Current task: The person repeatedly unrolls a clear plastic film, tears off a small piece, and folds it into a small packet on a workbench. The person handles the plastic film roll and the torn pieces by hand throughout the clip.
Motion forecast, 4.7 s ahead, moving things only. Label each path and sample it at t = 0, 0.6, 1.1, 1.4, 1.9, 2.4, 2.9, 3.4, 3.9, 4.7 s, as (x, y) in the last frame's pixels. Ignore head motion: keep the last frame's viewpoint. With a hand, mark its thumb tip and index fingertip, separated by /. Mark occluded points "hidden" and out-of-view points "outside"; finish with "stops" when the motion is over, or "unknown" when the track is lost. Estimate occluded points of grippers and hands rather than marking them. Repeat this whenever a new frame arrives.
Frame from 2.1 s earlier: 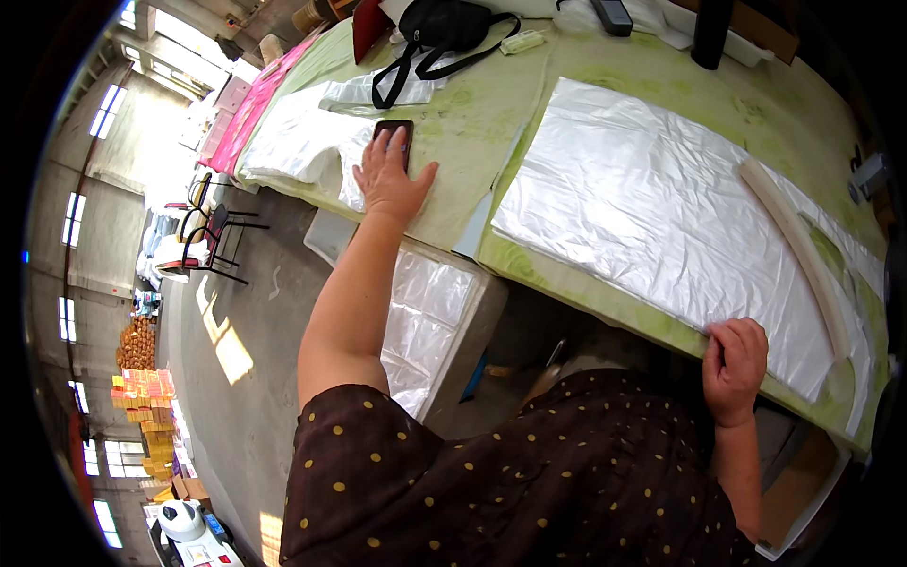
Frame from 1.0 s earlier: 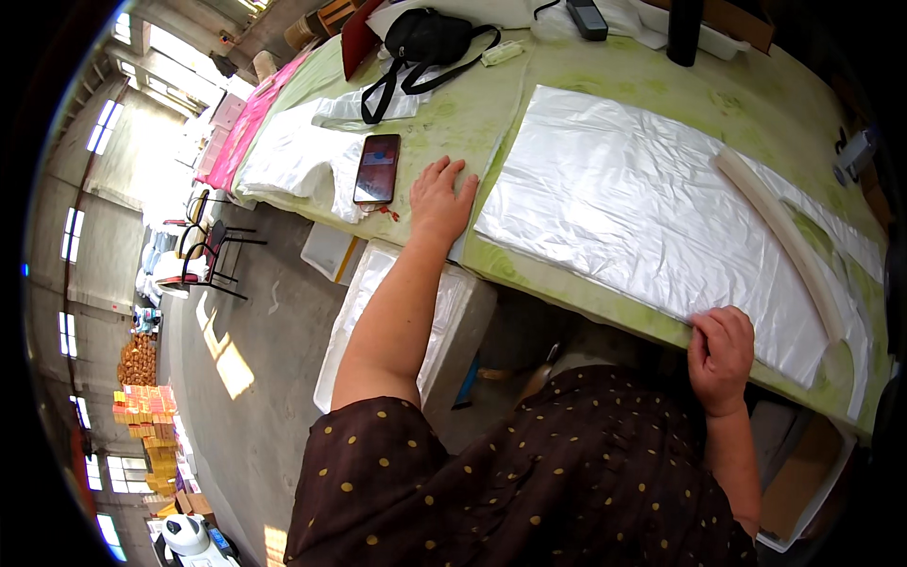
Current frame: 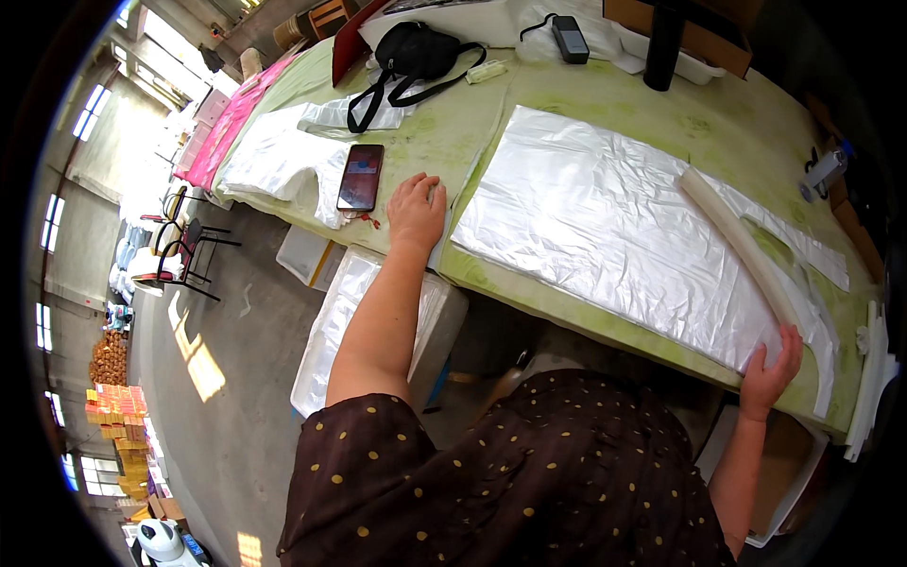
white plastic tube: (743, 244) (743, 244) (743, 244) (743, 244) (750, 252) (765, 278) (737, 303) stops
left hand: (441, 189)/(434, 180) (441, 187)/(434, 180) (433, 186)/(427, 177) (429, 189)/(421, 180) (435, 188)/(428, 183) (423, 189)/(416, 184) (477, 182)/(471, 157) (749, 370)/(762, 352) (758, 349)/(764, 341) (322, 191)/(316, 186)
right hand: (768, 349)/(785, 327) (768, 344)/(787, 322) (762, 344)/(783, 323) (773, 355)/(795, 334) (785, 341)/(801, 315) (766, 370)/(778, 354) (698, 384)/(714, 362) (706, 402)/(709, 381) (685, 416)/(690, 401) (680, 407)/(684, 400)

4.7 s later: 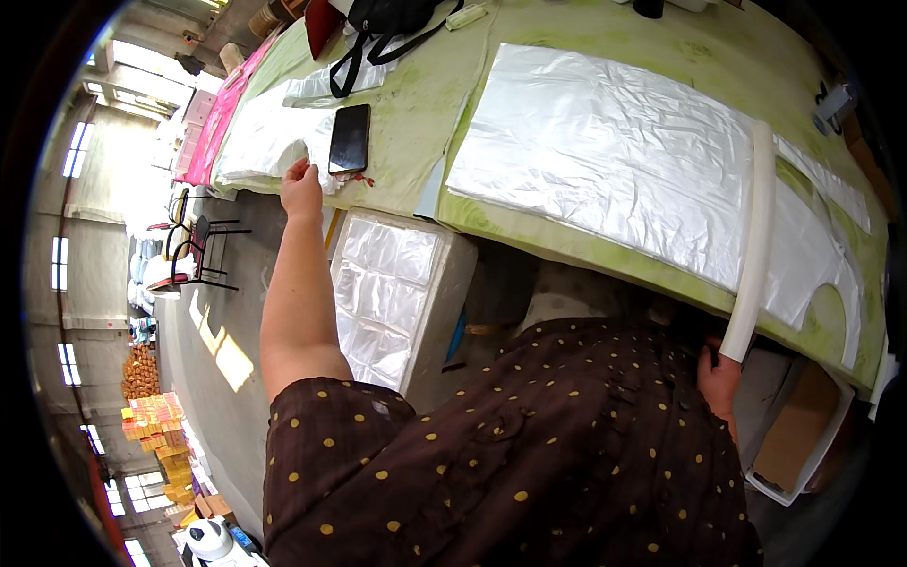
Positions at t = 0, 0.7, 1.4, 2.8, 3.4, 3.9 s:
clear plastic apron sheet: (663, 177) (663, 177) (672, 165) (677, 159) (681, 159) (672, 172)
left hand: (314, 163)/(308, 159) (720, 250)/(734, 234) (773, 289)/(771, 280) (789, 292)/(800, 223) (824, 259)/(828, 241) (773, 135)/(774, 126)
right hand: (706, 350)/(709, 343) (700, 354)/(702, 351) (705, 354)/(707, 347) (826, 270)/(848, 268) (807, 266)/(828, 242) (837, 291)/(849, 289)

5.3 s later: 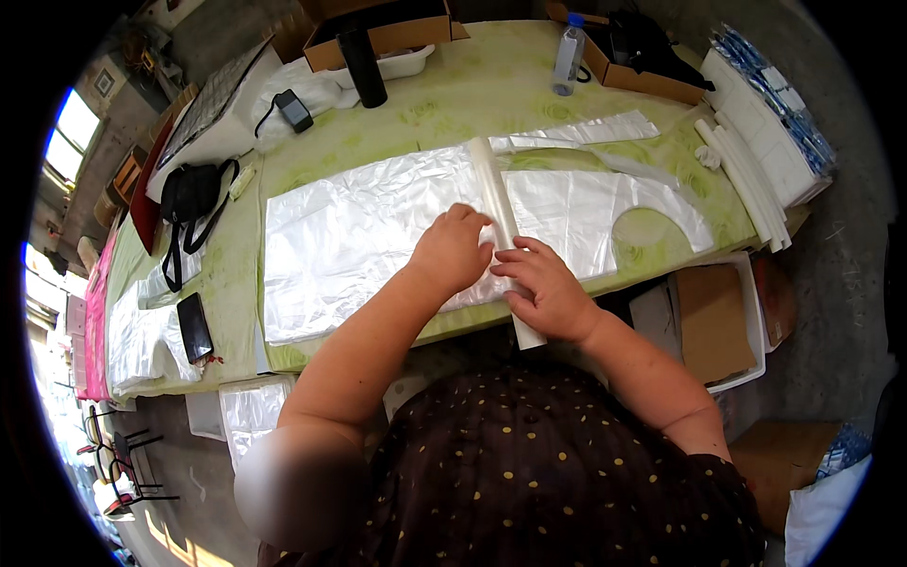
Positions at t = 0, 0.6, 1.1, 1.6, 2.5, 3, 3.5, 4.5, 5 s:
white plastic tube: (505, 234) (439, 244) (437, 235) (446, 228) (407, 257) (402, 268) (398, 267) (310, 272) (267, 276)
clear plastic apron sheet: (418, 231) (401, 231) (396, 228) (408, 227) (391, 236) (380, 239) (381, 244) (318, 262) (274, 262)
left hand: (490, 247)/(488, 224) (477, 253)/(476, 225) (458, 260)/(463, 228) (460, 260)/(467, 229) (432, 286)/(433, 260) (397, 282)/(401, 258) (369, 251)/(367, 243) (317, 284)/(301, 264) (293, 265)/(253, 254)
right hand: (513, 294)/(498, 270) (523, 267)/(517, 245) (468, 178)/(480, 154) (686, 164)/(704, 144) (439, 300)/(424, 271) (417, 272)/(400, 240) (444, 316)/(434, 301) (510, 347)/(501, 341) (515, 348)/(509, 342)

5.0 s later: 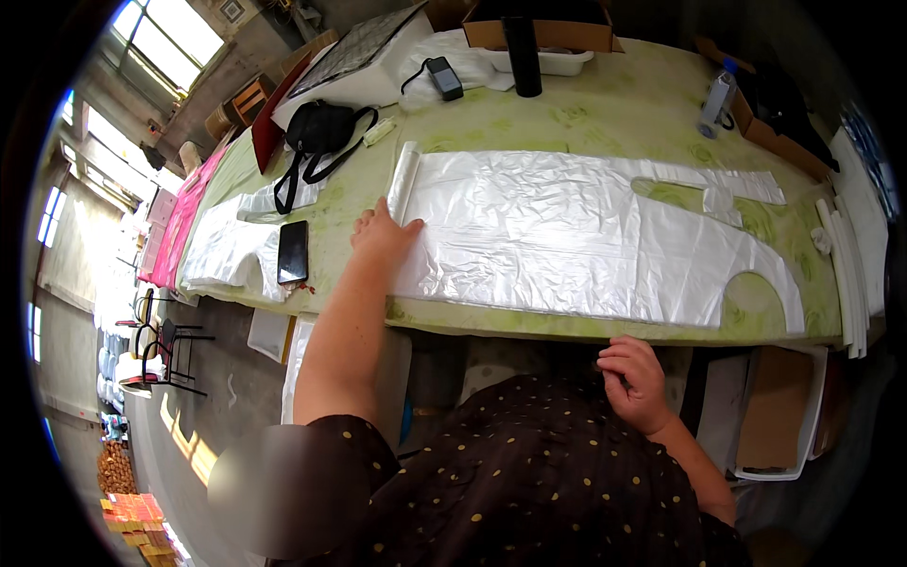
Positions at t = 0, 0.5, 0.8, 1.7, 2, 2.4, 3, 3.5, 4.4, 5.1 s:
white plastic tube: (393, 227) (480, 232) (546, 250) (594, 285) (634, 343) (674, 463) (642, 286) (663, 214) (669, 220) (669, 220)
clear plastic apron sheet: (395, 215) (476, 216) (541, 234) (585, 273) (593, 271) (590, 270) (583, 303) (587, 291) (589, 264) (595, 299)
left hand: (415, 224)/(376, 202) (470, 191)/(490, 189) (556, 220)/(533, 195) (553, 186)/(549, 194) (553, 188)/(549, 196) (558, 186)/(550, 181) (564, 340)/(599, 314) (565, 337)/(604, 314) (580, 290)/(576, 235) (566, 342)/(601, 302)
right hand: (607, 371)/(605, 364) (549, 367)/(567, 290) (559, 370)/(576, 293) (616, 405)/(636, 334) (661, 469)/(671, 412) (683, 523)/(689, 500) (710, 334)/(720, 302) (697, 270)/(708, 235) (600, 263)/(604, 267) (629, 328)/(620, 298)

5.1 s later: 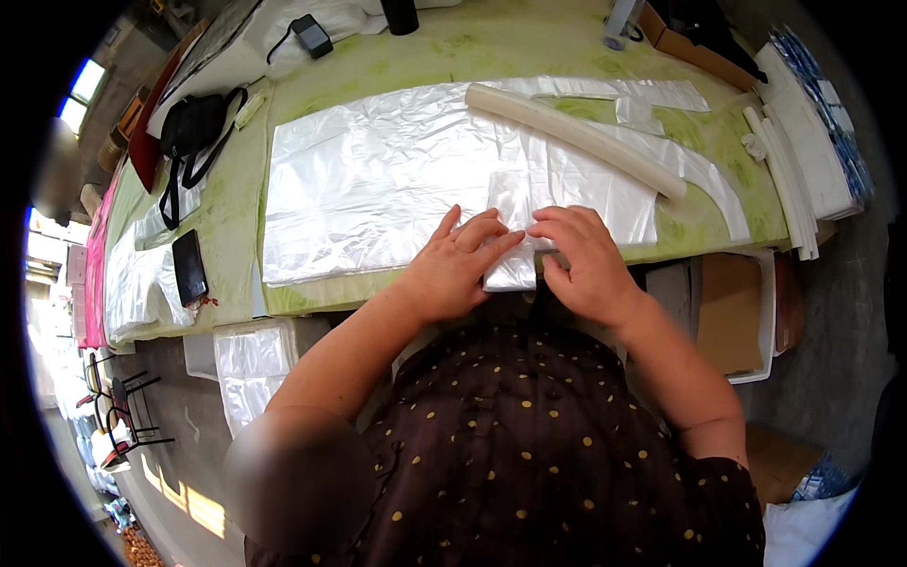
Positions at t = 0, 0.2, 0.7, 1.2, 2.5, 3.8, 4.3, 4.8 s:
white plastic tube: (581, 135) (581, 135) (581, 135) (581, 135) (581, 135) (575, 136) (556, 193) (548, 191)
clear plastic apron sheet: (510, 234) (513, 231) (509, 210) (520, 209) (505, 313) (236, 234) stops
clear plastic apron sheet: (461, 173) (461, 173) (461, 173) (461, 173) (461, 173) (461, 173) (461, 173) (490, 167)
left hand: (487, 286)/(517, 235) (486, 261)/(504, 216) (486, 223)/(474, 184) (518, 255)/(519, 193) (479, 291)/(485, 282) (242, 224)/(233, 207) (582, 230)/(603, 202) (624, 198)/(614, 191)
right hand: (555, 259)/(538, 228) (552, 256)/(537, 238) (525, 218)/(539, 223) (528, 211)/(536, 209) (519, 287)/(521, 268) (639, 203)/(638, 167) (594, 262)/(622, 218) (626, 287)/(628, 265)

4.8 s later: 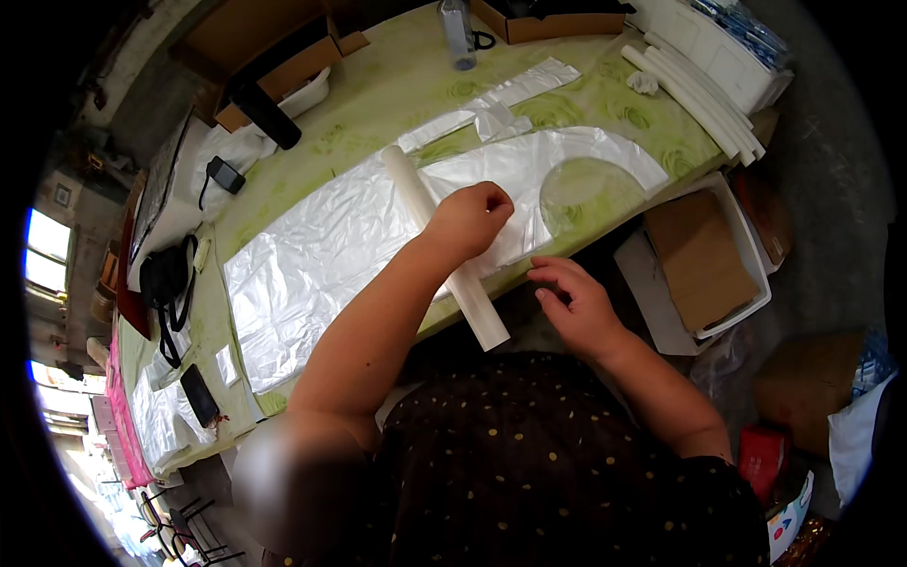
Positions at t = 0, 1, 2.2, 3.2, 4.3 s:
white plastic tube: (438, 238) (446, 243) (448, 237) (404, 265) (389, 279)
clear plastic apron sheet: (397, 234) (372, 255) (364, 255) (359, 258) (353, 260)
left hand: (509, 210)/(501, 207) (420, 188)/(396, 158) (425, 252)/(410, 218) (413, 288)/(402, 263) (386, 306)/(377, 279)
right hand: (539, 294)/(533, 272) (467, 257)/(445, 231) (482, 295)/(469, 284) (459, 296)/(447, 283) (475, 199)/(453, 169)

